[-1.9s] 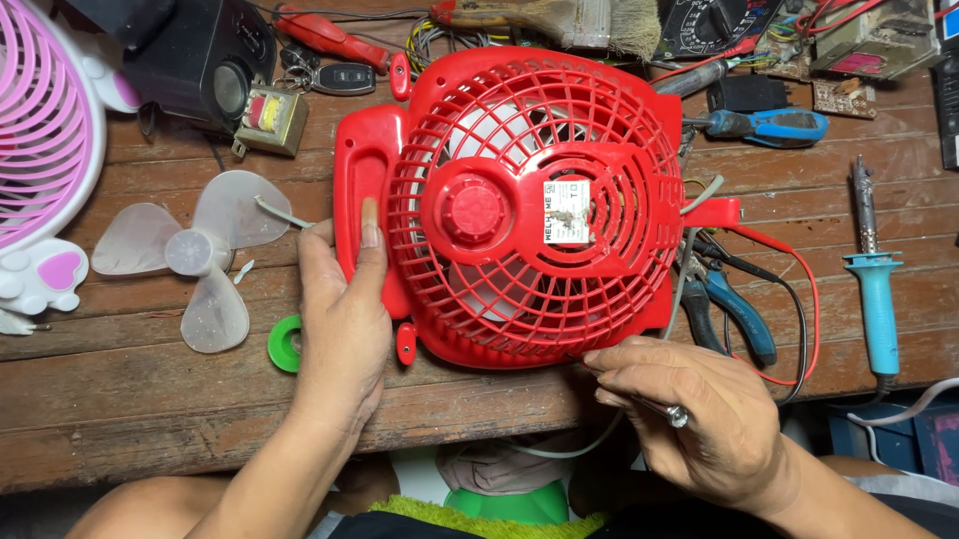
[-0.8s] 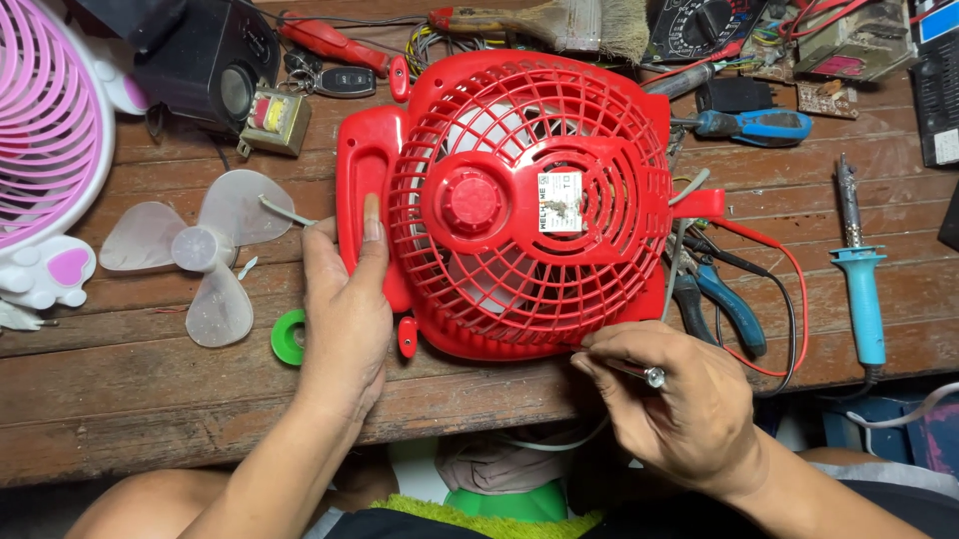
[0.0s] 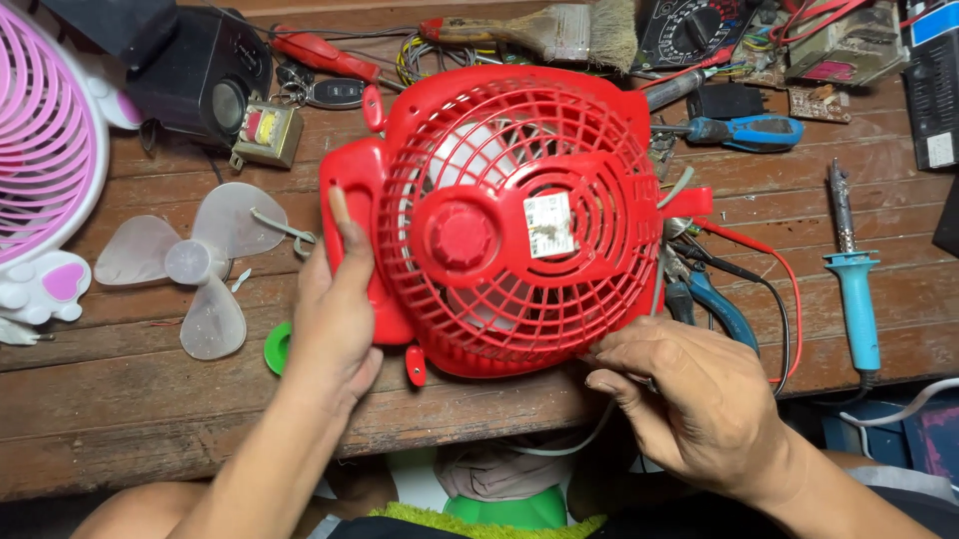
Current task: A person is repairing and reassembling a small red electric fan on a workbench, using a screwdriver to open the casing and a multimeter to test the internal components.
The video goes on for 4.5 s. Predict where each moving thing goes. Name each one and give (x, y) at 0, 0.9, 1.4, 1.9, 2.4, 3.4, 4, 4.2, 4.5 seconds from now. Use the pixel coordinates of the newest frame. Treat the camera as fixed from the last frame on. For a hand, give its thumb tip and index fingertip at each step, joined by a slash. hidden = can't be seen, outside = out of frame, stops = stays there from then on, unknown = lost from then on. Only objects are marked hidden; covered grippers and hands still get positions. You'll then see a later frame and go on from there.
small red electric fan: (506, 222) (412, 179) (416, 185) (415, 184) (411, 187) (411, 188) (414, 180) (417, 177) (420, 174)
thin red screwdriver with metal cap: (637, 379) (591, 289) (567, 243) (607, 232) (607, 236) (576, 232) (569, 230) (568, 235) (566, 242)
left hand: (350, 221)/(378, 210) (286, 255)/(260, 226) (288, 259)/(274, 229) (288, 256)/(270, 229) (288, 257)/(253, 238) (292, 262)/(258, 237) (292, 254)/(273, 225) stops
right hand: (599, 380)/(602, 358) (592, 259)/(568, 249) (539, 260)/(613, 266) (593, 248)/(602, 208) (592, 249)/(601, 227) (579, 247)/(579, 227) (549, 245)/(596, 253) (539, 250)/(606, 258) (601, 239)/(605, 253)

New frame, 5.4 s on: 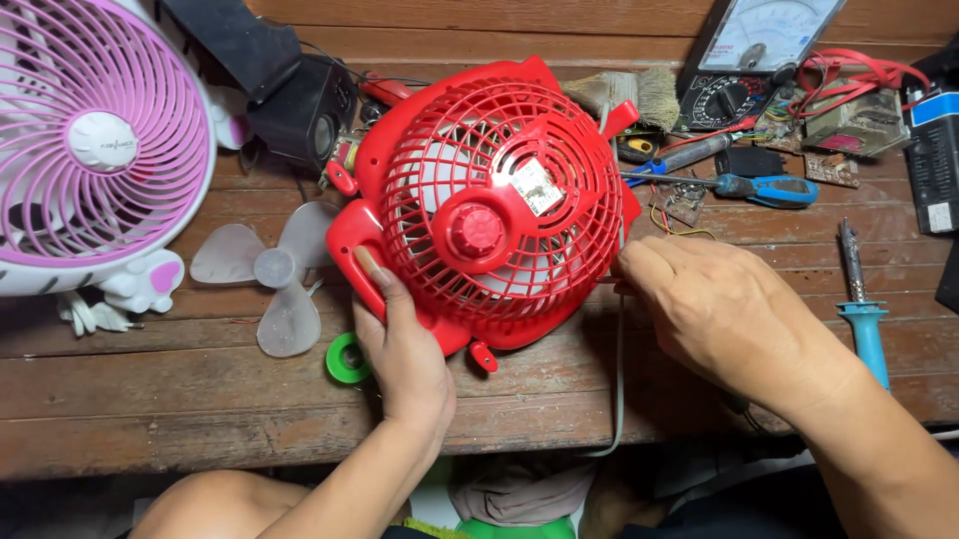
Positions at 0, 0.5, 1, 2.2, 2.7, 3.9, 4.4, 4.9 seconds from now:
right hand: (671, 285)/(651, 293) (651, 265)/(659, 272) (629, 275)/(645, 278) (632, 283)/(633, 286) (635, 276)/(634, 279) (627, 278)/(633, 281) (625, 281)/(630, 286) (618, 281)/(626, 282)

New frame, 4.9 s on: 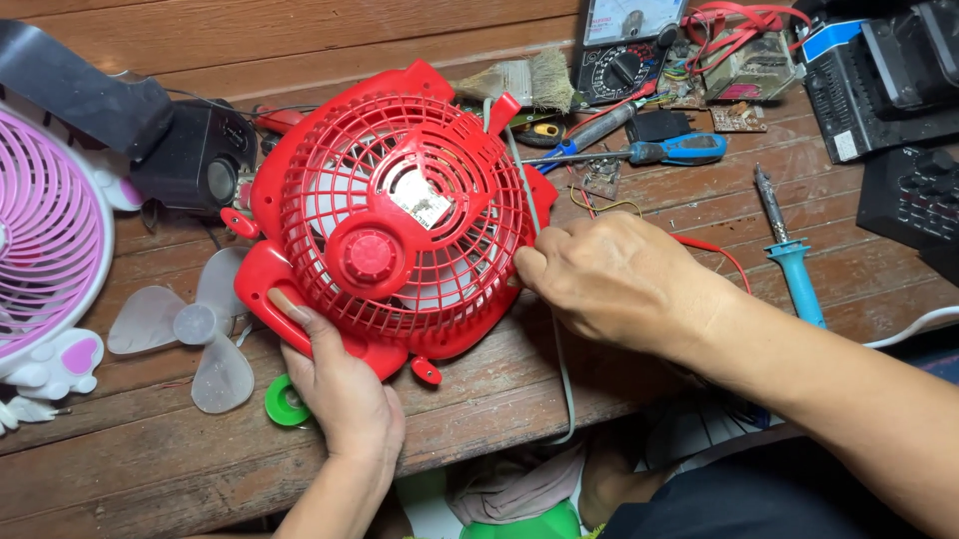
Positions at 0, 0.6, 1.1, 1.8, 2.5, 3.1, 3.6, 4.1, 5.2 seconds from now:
small red electric fan: (394, 222) (396, 222) (382, 230) (377, 228) (411, 230) (433, 246) (428, 212) (424, 299) (476, 260)
thin red screwdriver with metal cap: hidden (701, 200) (757, 188) (707, 205) (699, 203) (729, 190) (763, 183) (810, 172) (708, 158)
tiny metal screw: hidden hidden hidden hidden hidden hidden (719, 199) (755, 165) (657, 164)
left hand: (286, 307)/(278, 277) (292, 303)/(282, 278) (295, 303)/(270, 287) (274, 312)/(247, 280) (260, 274)/(285, 237) (337, 336)/(327, 283) (295, 292)/(305, 234) (273, 198)/(292, 221) (579, 164)/(532, 133)
right hand: (549, 275)/(556, 274) (695, 203)/(700, 192) (780, 160)/(783, 174) (679, 221)/(699, 216) (680, 219)/(694, 219) (704, 203)/(708, 196) (736, 182)/(739, 177) (774, 161)/(782, 155) (669, 159)/(661, 150)

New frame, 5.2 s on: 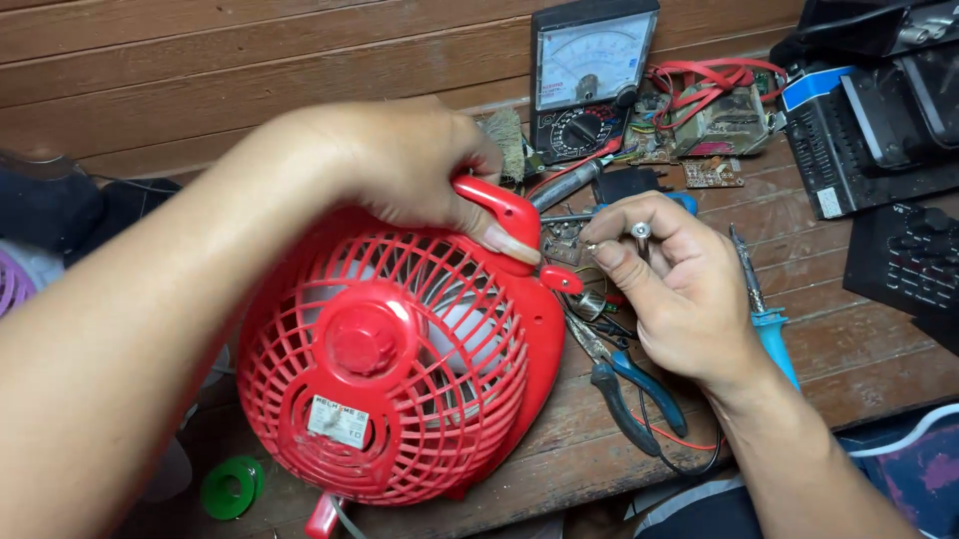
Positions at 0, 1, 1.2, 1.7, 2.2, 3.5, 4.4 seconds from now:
small red electric fan: (397, 352) (443, 395) (441, 394) (433, 390) (428, 359) (441, 347) (442, 348)
thin red screwdriver with metal cap: (643, 244) (605, 256) (603, 259) (630, 237) (644, 236) (565, 258) (564, 258)
tiny metal screw: (590, 247) (558, 273) (555, 272) hidden hidden hidden hidden
left hand: (506, 248)/(460, 212) (555, 299)/(521, 251) (557, 302)/(521, 253) (563, 303)/(521, 239) (357, 392)/(361, 278) (413, 405)/(357, 289) (415, 409)/(359, 292)
right hand: (600, 244)/(594, 232) (568, 269)/(567, 264) (565, 270)/(566, 265) (587, 244)/(578, 227) (658, 213)/(615, 213) (578, 276)/(585, 252) (582, 271)/(587, 252)

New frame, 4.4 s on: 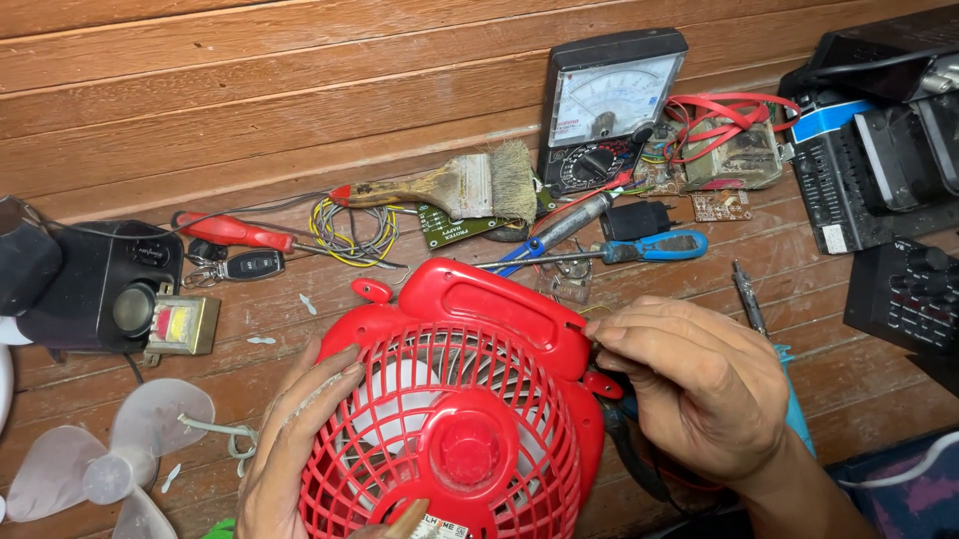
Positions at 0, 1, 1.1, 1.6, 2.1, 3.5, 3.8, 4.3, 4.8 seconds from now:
small red electric fan: (453, 427) (452, 423) (453, 427) (452, 426) (449, 431) (464, 421) (460, 424) (364, 423) (321, 408)
thin red screwdriver with metal cap: (587, 337) hidden hidden (570, 326) (583, 323) (576, 289) (594, 299) (556, 357) (516, 380)
left hand: (424, 496)/(360, 368) (435, 492)/(358, 367) (437, 494)/(360, 368) (435, 507)/(353, 380) (428, 516)/(349, 387) outside/(295, 531) (313, 535)/(298, 503) (148, 470)/(159, 435) (97, 398)/(141, 349)
right hand: (605, 350)/(614, 335) (606, 355)/(587, 339) (588, 349)/(584, 335) (579, 349)/(587, 337) (577, 329)/(560, 283) (586, 293)/(600, 249) (600, 301)/(613, 251) (554, 365)/(558, 332) (523, 383)/(519, 355)

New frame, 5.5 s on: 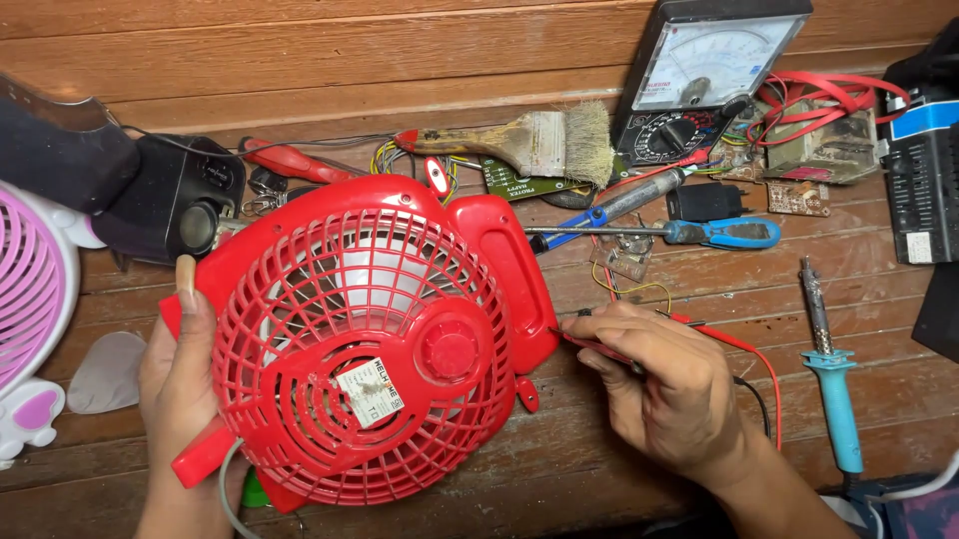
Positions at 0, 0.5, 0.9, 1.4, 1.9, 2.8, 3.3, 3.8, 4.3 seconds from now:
thin red screwdriver with metal cap: (596, 347) (578, 340) (577, 339) (569, 340) (571, 344) (575, 351) (571, 342) (567, 340) (586, 348)
right hand: (584, 351)/(577, 336) (579, 348)/(593, 327) (585, 347)/(574, 333) (579, 352)/(583, 333) (579, 359)/(577, 343) (564, 358)/(557, 328) (570, 352)/(564, 304) (567, 349)/(591, 328) (576, 355)/(611, 332)

